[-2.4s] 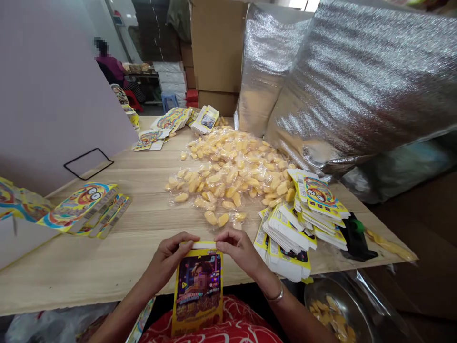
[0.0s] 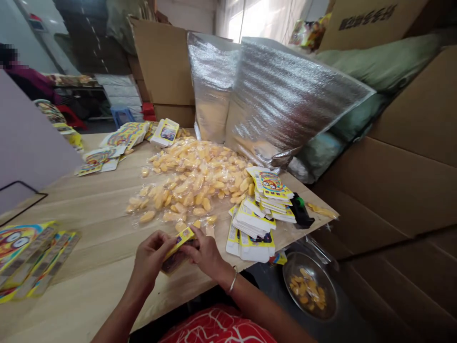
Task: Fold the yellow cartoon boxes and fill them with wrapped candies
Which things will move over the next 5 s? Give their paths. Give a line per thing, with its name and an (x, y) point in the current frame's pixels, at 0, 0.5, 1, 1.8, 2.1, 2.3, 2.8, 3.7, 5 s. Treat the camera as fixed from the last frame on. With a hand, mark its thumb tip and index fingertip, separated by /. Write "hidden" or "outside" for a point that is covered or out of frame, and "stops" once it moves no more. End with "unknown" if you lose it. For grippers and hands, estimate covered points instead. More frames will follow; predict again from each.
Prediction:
yellow cartoon box: (177, 248) (152, 272) outside outside stops
yellow cartoon box: (270, 183) (271, 182) (247, 206) (167, 288) (153, 306) (151, 306) (158, 288) (169, 275) (166, 288)
left hand: (179, 239)/(167, 248) (164, 295)/(171, 265) (44, 243)/outside (166, 285)/(182, 237) (168, 283)/(190, 256) (172, 279)/(190, 257) (176, 260)/(179, 264) (152, 248)/(155, 255) (157, 253)/(164, 251)
right hand: (179, 248)/(186, 226) (248, 192)/(249, 191) unknown

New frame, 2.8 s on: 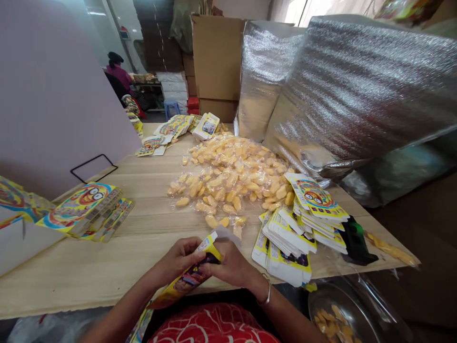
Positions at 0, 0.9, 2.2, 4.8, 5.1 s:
yellow cartoon box: (187, 273) (195, 261) (192, 274) hidden (191, 244)
left hand: (207, 254)/(208, 258) (184, 232)/(186, 239) (190, 241)/(196, 240) unknown
right hand: (201, 266)/(203, 268) (204, 234)/(201, 236) (206, 240)/(206, 242) (340, 251)/(336, 251) (207, 252)/(210, 228)

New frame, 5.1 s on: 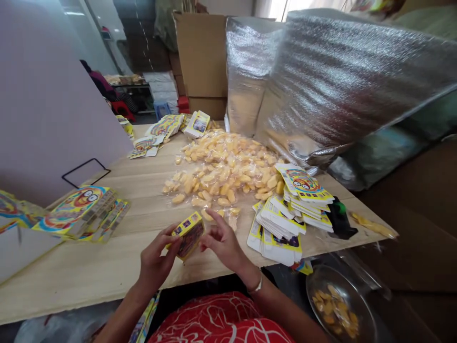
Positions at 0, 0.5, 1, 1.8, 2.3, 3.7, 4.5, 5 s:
yellow cartoon box: (187, 234) (183, 240) (166, 241) (159, 244) (161, 245) (164, 240) (172, 243) (163, 242)
left hand: (179, 241)/(180, 241) (184, 238)/(188, 227) (139, 237)/(132, 230) (192, 236)/(193, 214) (193, 252)/(191, 226) (180, 237)/(182, 224) (191, 252)/(185, 228) (184, 244)/(187, 230)
right hand: (201, 236)/(204, 217) (182, 241)/(191, 220) (232, 226)/(231, 222) (180, 251)/(175, 246) (206, 221)/(203, 217) (191, 250)/(187, 234) (217, 225)/(214, 215) (186, 254)/(180, 246)

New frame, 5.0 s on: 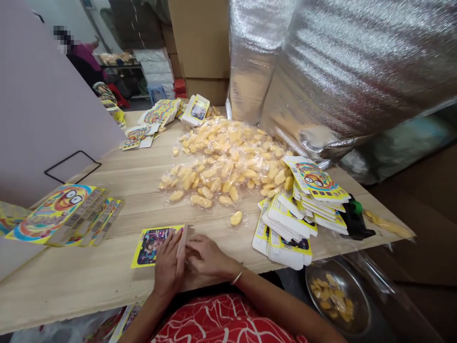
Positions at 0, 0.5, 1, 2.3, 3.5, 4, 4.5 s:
yellow cartoon box: (160, 247) (160, 246) (160, 246) (161, 247) (189, 294) (190, 296) (195, 301)
wrapped yellow candy: (236, 218) (227, 225) hidden hidden hidden hidden hidden
left hand: (182, 249)/(186, 233) (184, 249)/(186, 232) (184, 247)/(186, 230) (180, 263)/(180, 235) (173, 257)/(180, 252) (182, 248)/(186, 250) (188, 265)/(196, 262)
right hand: (186, 260)/(178, 252) (221, 229)/(220, 222) (194, 257)/(185, 240) (174, 260)/(169, 247) (201, 260)/(200, 251) (200, 249)/(202, 250) (213, 274)/(210, 258)

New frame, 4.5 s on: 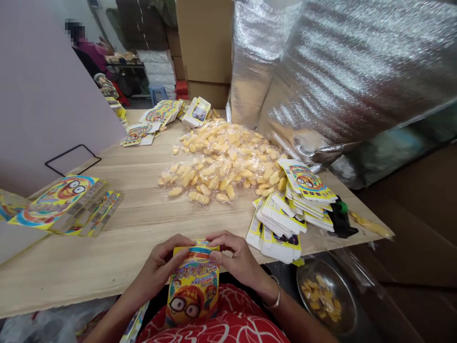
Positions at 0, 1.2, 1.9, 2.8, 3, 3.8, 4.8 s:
yellow cartoon box: (193, 283) (214, 275) (208, 274) (206, 279) (207, 279) (221, 230) (197, 219)
left hand: (188, 251)/(195, 249) (219, 258)/(211, 238) (205, 244)/(202, 239) (195, 253)/(206, 248) (200, 255)/(212, 246) (215, 236)/(215, 230) (190, 228)/(193, 226)
right hand: (211, 258)/(208, 245) (244, 243)/(236, 247) (230, 247)/(226, 242) (228, 266)/(224, 257) (228, 261)/(225, 253) (360, 227)/(354, 228) (294, 223)/(291, 223)

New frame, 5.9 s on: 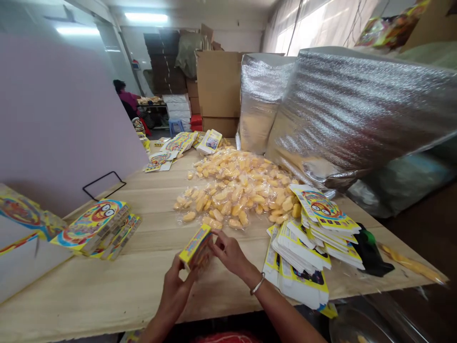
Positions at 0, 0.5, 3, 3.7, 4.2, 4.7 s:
yellow cartoon box: (196, 250) (193, 268) hidden (95, 208) stops
yellow cartoon box: (323, 210) (323, 210) (308, 196) (231, 260) (223, 267) (211, 280)
left hand: (196, 263)/(191, 251) (190, 260)/(191, 252) (207, 250)/(206, 238) (230, 262)/(233, 249) (221, 273)/(210, 234) (210, 264)/(208, 267)
right hand: (209, 247)/(208, 232) (205, 267)/(204, 247) (327, 216)/(319, 206) (233, 261)/(228, 242) (237, 243)/(235, 222) (224, 261)/(223, 252)

